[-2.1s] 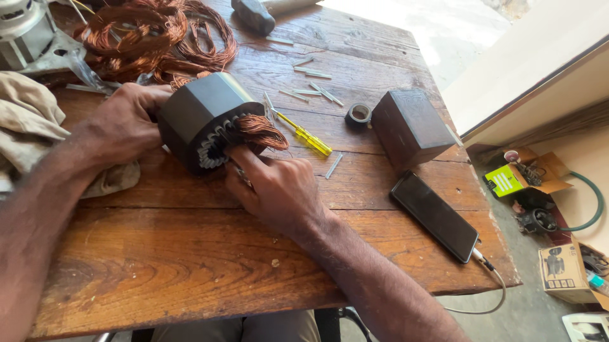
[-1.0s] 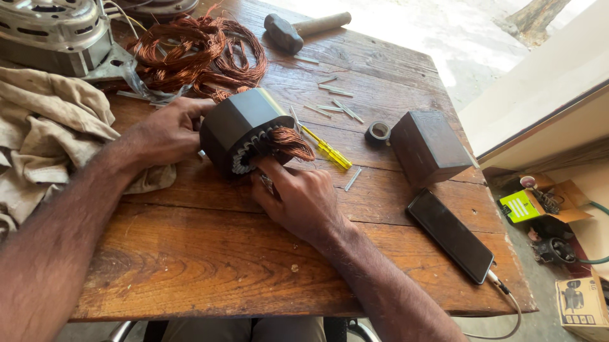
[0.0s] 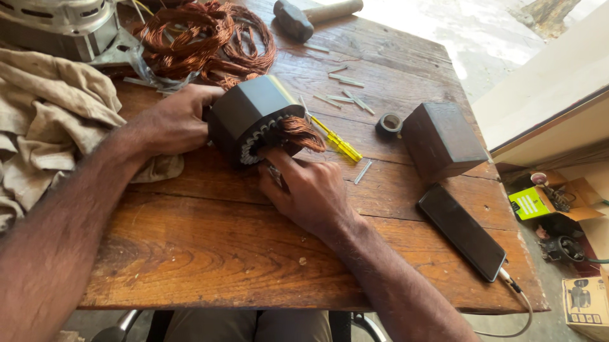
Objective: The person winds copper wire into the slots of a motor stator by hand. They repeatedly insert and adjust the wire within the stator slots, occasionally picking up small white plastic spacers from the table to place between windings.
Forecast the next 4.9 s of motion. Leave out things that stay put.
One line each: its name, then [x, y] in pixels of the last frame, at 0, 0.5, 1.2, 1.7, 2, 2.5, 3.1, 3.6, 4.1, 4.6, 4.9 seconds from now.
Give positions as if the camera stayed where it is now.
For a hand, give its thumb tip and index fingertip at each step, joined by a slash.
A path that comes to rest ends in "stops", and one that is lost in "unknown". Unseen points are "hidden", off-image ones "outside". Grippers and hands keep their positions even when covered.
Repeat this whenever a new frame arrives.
left hand: [243, 128]/[249, 112] [236, 128]/[238, 113] [237, 125]/[237, 109] [238, 122]/[244, 116] [238, 122]/[245, 115] [238, 119]/[248, 114] [234, 122]/[245, 116] [236, 108]/[238, 101] [237, 106]/[232, 102] [224, 86]/[224, 87] [237, 91]/[225, 75]
right hand: [263, 172]/[264, 155] [262, 174]/[263, 154] [261, 174]/[263, 153] [270, 168]/[268, 149] [270, 166]/[265, 141] [266, 161]/[267, 135] [259, 163]/[259, 140] [266, 167]/[268, 156] [272, 159]/[283, 161] [288, 147]/[303, 159] [298, 138]/[310, 137]

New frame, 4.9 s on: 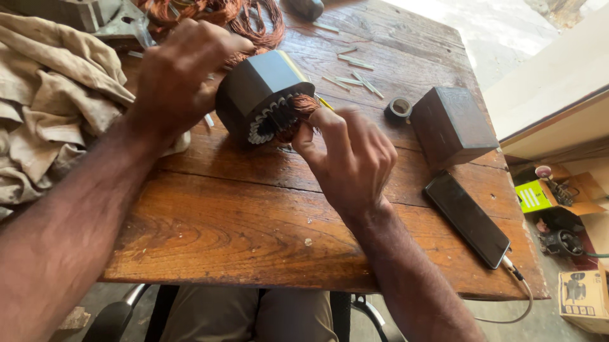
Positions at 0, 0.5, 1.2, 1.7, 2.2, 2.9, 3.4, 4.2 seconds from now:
left hand: [246, 69]/[235, 52] [249, 59]/[244, 62] [243, 72]/[242, 54] [240, 70]/[237, 52] [236, 71]/[236, 53] [234, 90]/[230, 82] [238, 103]/[239, 96] [239, 105]/[241, 93]
right hand: [307, 119]/[320, 118] [317, 127]/[312, 105] [168, 339]/[154, 307] outside/[136, 325] unknown

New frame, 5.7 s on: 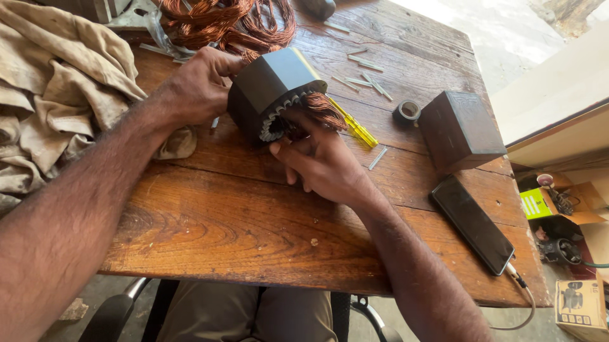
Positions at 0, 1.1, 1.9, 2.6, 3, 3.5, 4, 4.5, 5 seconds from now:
left hand: [258, 91]/[265, 85] [261, 76]/[253, 74] [274, 62]/[277, 40] [267, 82]/[252, 44] [265, 92]/[254, 82] [260, 90]/[253, 91] [252, 92]/[259, 84] [254, 93]/[244, 108] [255, 99]/[261, 88]
right hand: [274, 152]/[282, 113] [304, 142]/[316, 144] [310, 118]/[316, 94] [307, 133]/[320, 110] [289, 148]/[307, 156] [291, 147]/[296, 141] [294, 149]/[293, 135] [289, 148]/[292, 134] [290, 148]/[294, 128]

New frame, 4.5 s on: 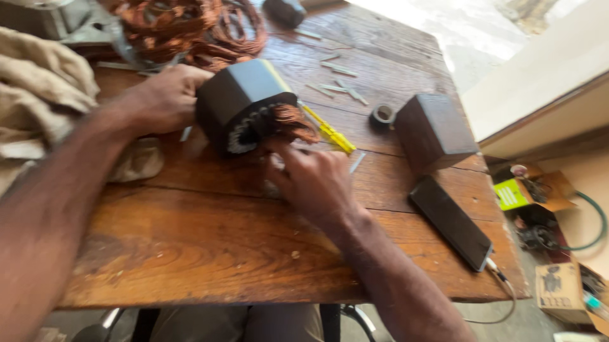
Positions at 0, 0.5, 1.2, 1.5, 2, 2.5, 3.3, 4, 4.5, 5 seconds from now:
left hand: [226, 105]/[217, 120] [228, 111]/[234, 99] [224, 106]/[232, 91] [227, 106]/[234, 89] [225, 99]/[226, 101] [235, 107]/[235, 97] [234, 104]/[233, 93] [234, 108]/[230, 91] [234, 107]/[228, 93] [235, 104]/[236, 93]
right hand: [266, 159]/[268, 145] [267, 159]/[270, 138] [267, 158]/[269, 139] [270, 158]/[271, 139] [272, 156]/[278, 143] [272, 159]/[277, 147] [257, 172]/[265, 151] [264, 158]/[275, 150] stops

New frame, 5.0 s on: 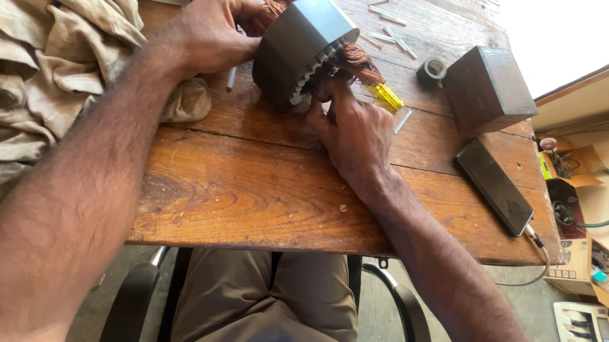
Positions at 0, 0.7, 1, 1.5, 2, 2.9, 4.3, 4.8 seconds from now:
left hand: [291, 47]/[290, 35] [275, 57]/[279, 40] [250, 49]/[274, 26] [261, 55]/[268, 21] [267, 54]/[269, 33] [269, 58]/[284, 51] [260, 26]/[266, 35] [270, 41]/[269, 38]
right hand: [311, 107]/[325, 91] [320, 106]/[321, 96] [319, 100]/[321, 92] [319, 106]/[320, 93] [314, 101]/[320, 91] [318, 97]/[325, 96] [326, 93]/[340, 100] [341, 98]/[356, 101]

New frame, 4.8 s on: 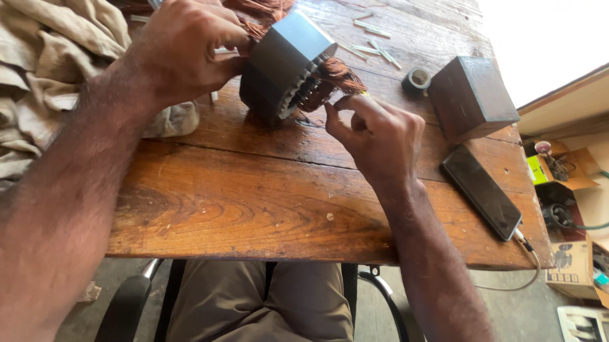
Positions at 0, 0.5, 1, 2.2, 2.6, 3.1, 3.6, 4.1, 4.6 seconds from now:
copper wire winding bundle: [336, 77] [334, 78] [323, 84] [330, 81] stops
left hand: [256, 57]/[255, 54] [267, 35]/[280, 8] [276, 22]/[295, 13] [256, 61]/[261, 56] [259, 74]/[261, 52] [264, 60]/[274, 52] [246, 59]/[263, 51] [260, 67]/[261, 59] [262, 73]/[269, 65]
right hand: [326, 109]/[341, 112] [332, 91]/[351, 52] [341, 77]/[337, 56] [342, 102]/[357, 72] [312, 126]/[314, 117] [310, 124]/[313, 107] [309, 125]/[313, 107] [306, 124]/[311, 107] [295, 118]/[298, 81]

